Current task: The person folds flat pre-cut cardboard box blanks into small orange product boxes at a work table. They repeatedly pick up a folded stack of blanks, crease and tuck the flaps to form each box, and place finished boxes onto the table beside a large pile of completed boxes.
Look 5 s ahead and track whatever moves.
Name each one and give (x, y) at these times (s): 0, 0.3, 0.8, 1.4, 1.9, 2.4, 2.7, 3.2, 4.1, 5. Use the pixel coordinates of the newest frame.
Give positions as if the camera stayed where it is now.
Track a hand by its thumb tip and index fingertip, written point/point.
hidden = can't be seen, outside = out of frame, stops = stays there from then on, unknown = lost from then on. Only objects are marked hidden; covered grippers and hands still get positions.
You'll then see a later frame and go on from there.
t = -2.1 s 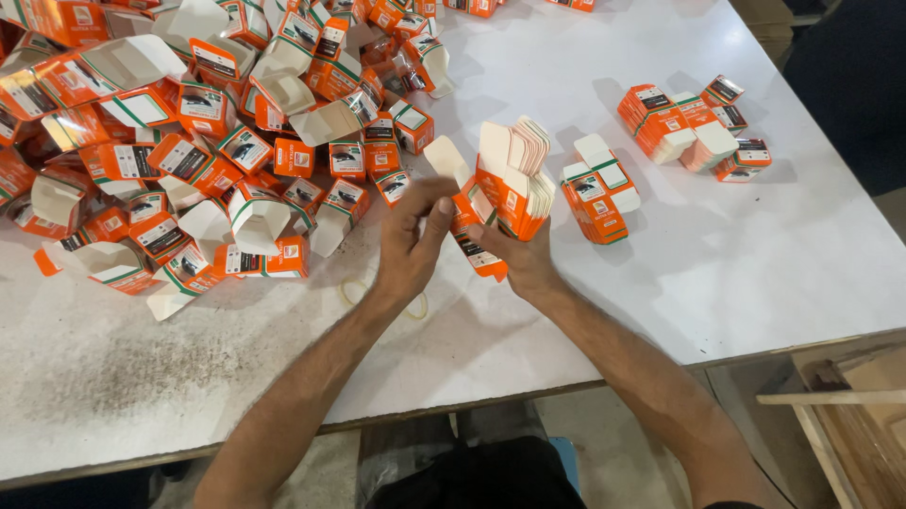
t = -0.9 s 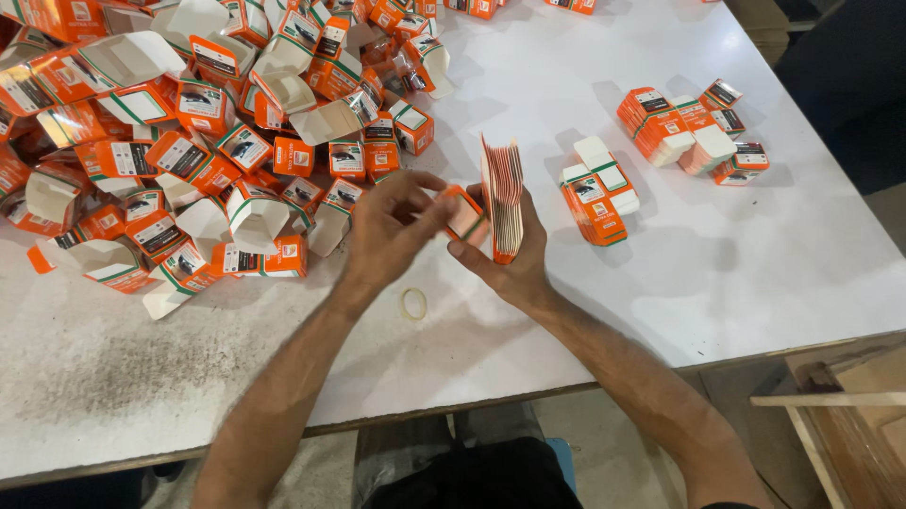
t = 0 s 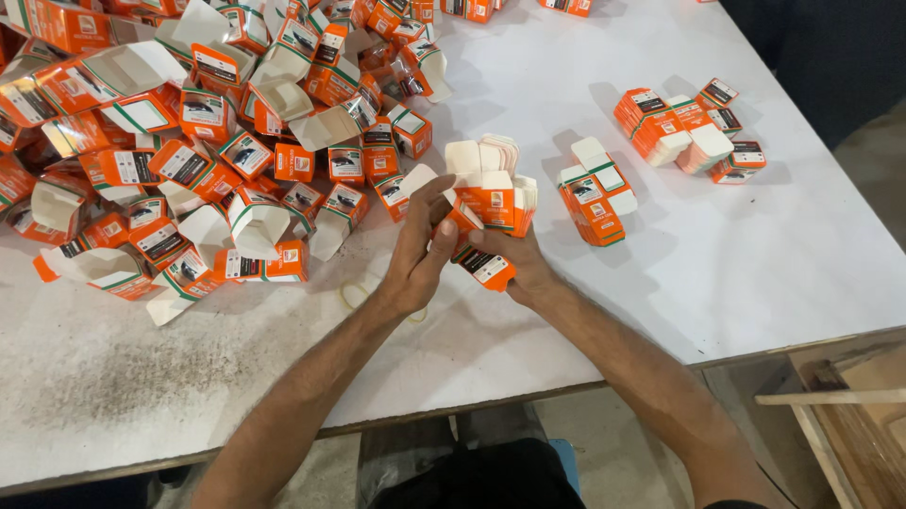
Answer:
stack of flat orange box blanks: (493, 192) (508, 191) (508, 189) (510, 191) (487, 205) (498, 195) (500, 195) (498, 197) (507, 187) (487, 213)
small orange box: (467, 233) (469, 225) (464, 227) (468, 215) hidden hidden hidden hidden hidden hidden
left hand: (451, 217)/(451, 181) (441, 215)/(442, 197) (434, 210)/(446, 194) (455, 215)/(446, 216) (456, 218)/(453, 178) (449, 222)/(451, 185) (442, 218)/(440, 197) (440, 210)/(435, 186) (440, 214)/(452, 211) (456, 229)/(460, 204)
right hand: (476, 232)/(466, 200) (460, 242)/(472, 195) (474, 238)/(470, 198) (461, 233)/(470, 196) (476, 241)/(459, 202) (470, 241)/(468, 192) (454, 247)/(463, 202) (458, 255)/(461, 198) (480, 229)/(475, 195) (470, 240)/(451, 215)

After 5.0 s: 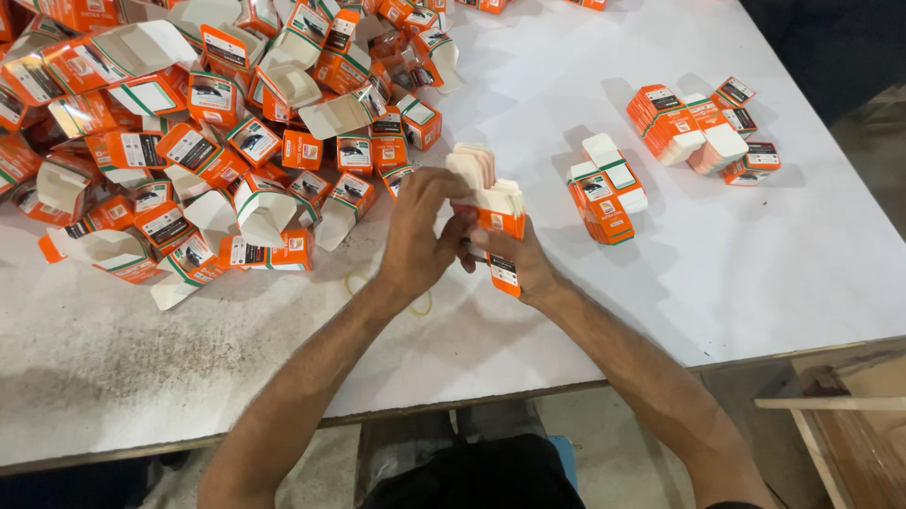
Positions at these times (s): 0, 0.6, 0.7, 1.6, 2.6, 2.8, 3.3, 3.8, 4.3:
stack of flat orange box blanks: (494, 208) (516, 184) (504, 195) (519, 185) (507, 180) (508, 184) (494, 206) (510, 189) (512, 188)
small orange box: hidden hidden hidden hidden (480, 224) (475, 233) (458, 215) (465, 224) (477, 232)
left hand: (463, 223)/(467, 198) (450, 201)/(457, 202) (445, 196)/(456, 209) (459, 209)/(459, 206) (449, 207)/(444, 188) (458, 213)/(441, 173) (441, 203)/(420, 163) (435, 205)/(443, 185) (448, 206)/(451, 203)
right hand: (477, 234)/(458, 209) (473, 227)/(481, 186) (455, 245)/(476, 191) (471, 224)/(476, 193) (490, 218)/(464, 199) (471, 225)/(472, 194) (450, 246)/(481, 185) (472, 237)/(481, 185) (490, 219)/(476, 191)

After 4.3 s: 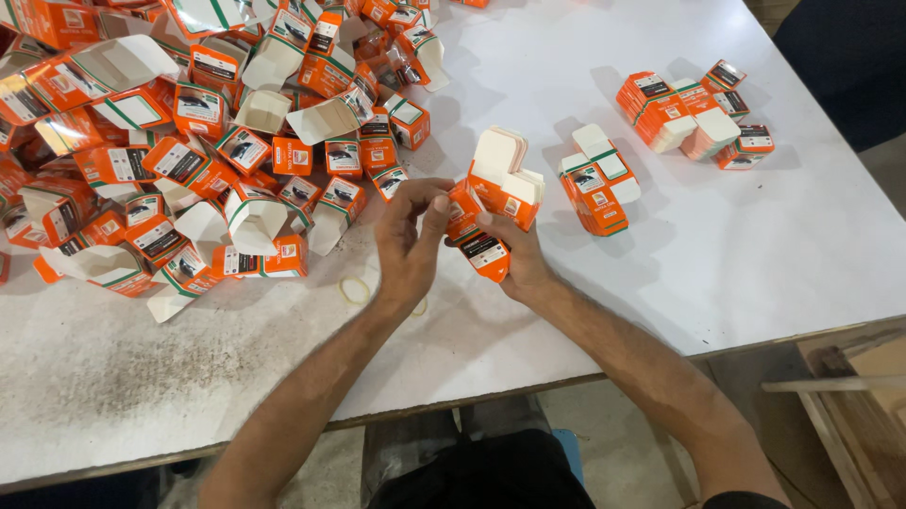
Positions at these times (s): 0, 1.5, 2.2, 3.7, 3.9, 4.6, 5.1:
left hand: (440, 205)/(443, 202) (445, 206)/(431, 177) (437, 198)/(435, 192) (447, 211)/(442, 176) (445, 208)/(445, 190) (446, 210)/(448, 199) (455, 205)/(458, 187)
right hand: (484, 216)/(469, 189) (469, 225)/(470, 186) (476, 222)/(466, 189) (467, 227)/(469, 181) (461, 229)/(468, 190) (478, 220)/(465, 187) (464, 221)/(465, 194)

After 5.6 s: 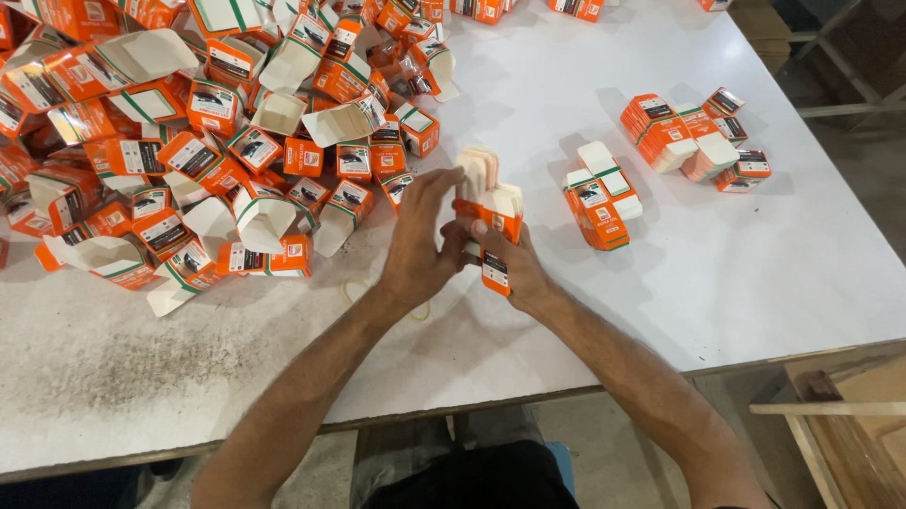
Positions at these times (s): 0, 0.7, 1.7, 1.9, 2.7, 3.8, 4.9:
stack of flat orange box blanks: (491, 212) (511, 194) (509, 201) (518, 196) (481, 219) (495, 225) (505, 198)
left hand: (460, 223)/(462, 178) (455, 211)/(447, 180) (441, 205)/(443, 202) (456, 217)/(462, 215) (449, 226)/(453, 210) (449, 212)/(440, 190) (404, 178)/(374, 122)
right hand: (480, 226)/(459, 210) (477, 232)/(478, 197) (480, 234)/(470, 206) (488, 226)/(479, 199) (468, 236)/(451, 228) (453, 263)/(477, 192) (467, 225)/(470, 194)

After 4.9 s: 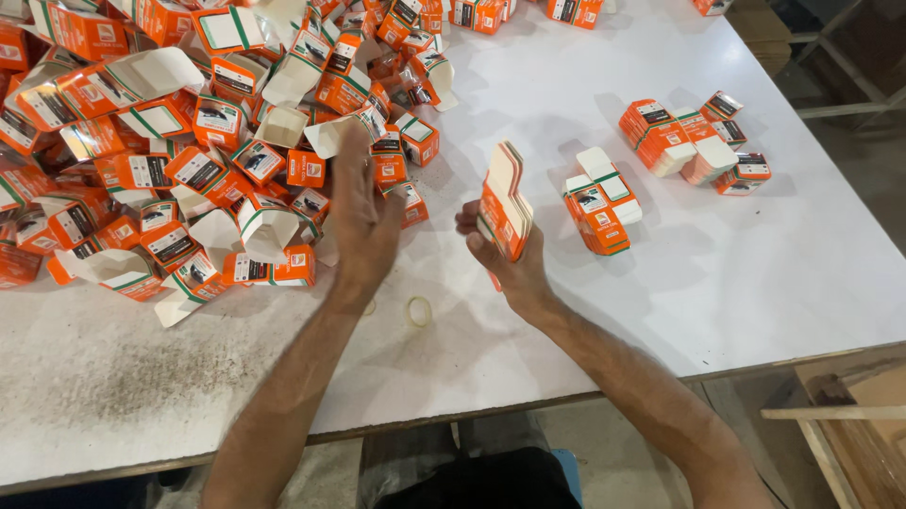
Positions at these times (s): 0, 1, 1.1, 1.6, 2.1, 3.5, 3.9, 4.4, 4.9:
stack of flat orange box blanks: (505, 205) (514, 199) (499, 206) (492, 221) (504, 204) (500, 202) (501, 199) (504, 194) (509, 195)
left hand: (404, 187)/(375, 133) (452, 216)/(462, 208) (449, 210)/(462, 227) (445, 217)/(422, 172) (456, 222)/(454, 213) (449, 221)/(446, 202) (452, 216)/(464, 229) (458, 217)/(459, 206) (459, 223)/(465, 225)
right hand: (468, 232)/(471, 201) (477, 235)/(478, 212) (457, 249)/(471, 213) (451, 263)/(473, 202) (480, 234)/(468, 210) (493, 229)/(465, 220) (468, 242)/(468, 217) (480, 235)/(474, 210) (484, 225)/(479, 208)

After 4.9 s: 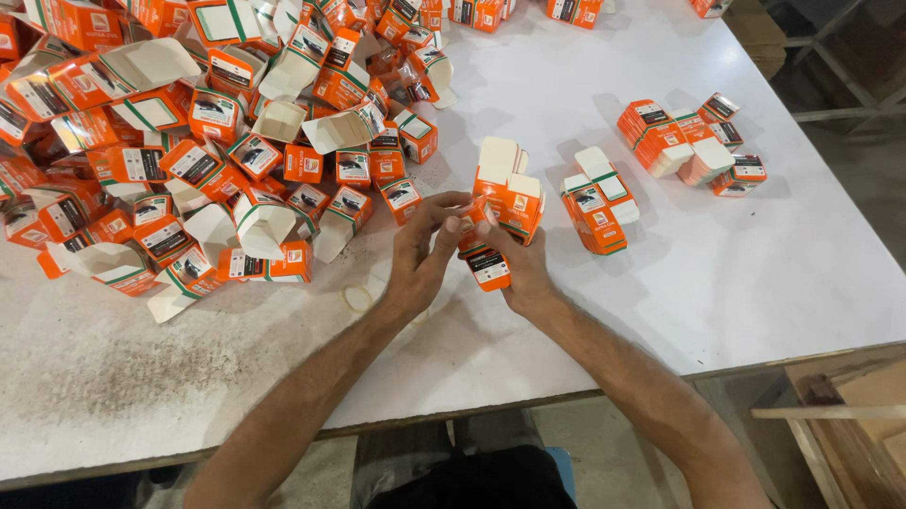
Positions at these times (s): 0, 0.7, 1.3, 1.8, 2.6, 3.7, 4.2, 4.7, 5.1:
stack of flat orange box blanks: (507, 194) (474, 233) (495, 203) (492, 204) (501, 211) (496, 204) (497, 199) (504, 200) (492, 207)
small orange box: hidden hidden (468, 239) (459, 241) (439, 207) hidden hidden hidden hidden
left hand: (456, 221)/(462, 223) (456, 233)/(452, 218) (445, 219)/(444, 213) (436, 217)/(442, 198) (425, 199)/(412, 197) (454, 224)/(460, 224) (440, 217)/(458, 213) (458, 223)/(464, 225) (422, 203)/(405, 153)
right hand: (481, 224)/(476, 206) (461, 245)/(440, 233) (466, 243)/(462, 220) (459, 253)/(459, 208) (455, 254)/(492, 185) (469, 237)/(463, 225) (477, 231)/(465, 216) (471, 229)/(470, 208) (472, 231)/(459, 211)

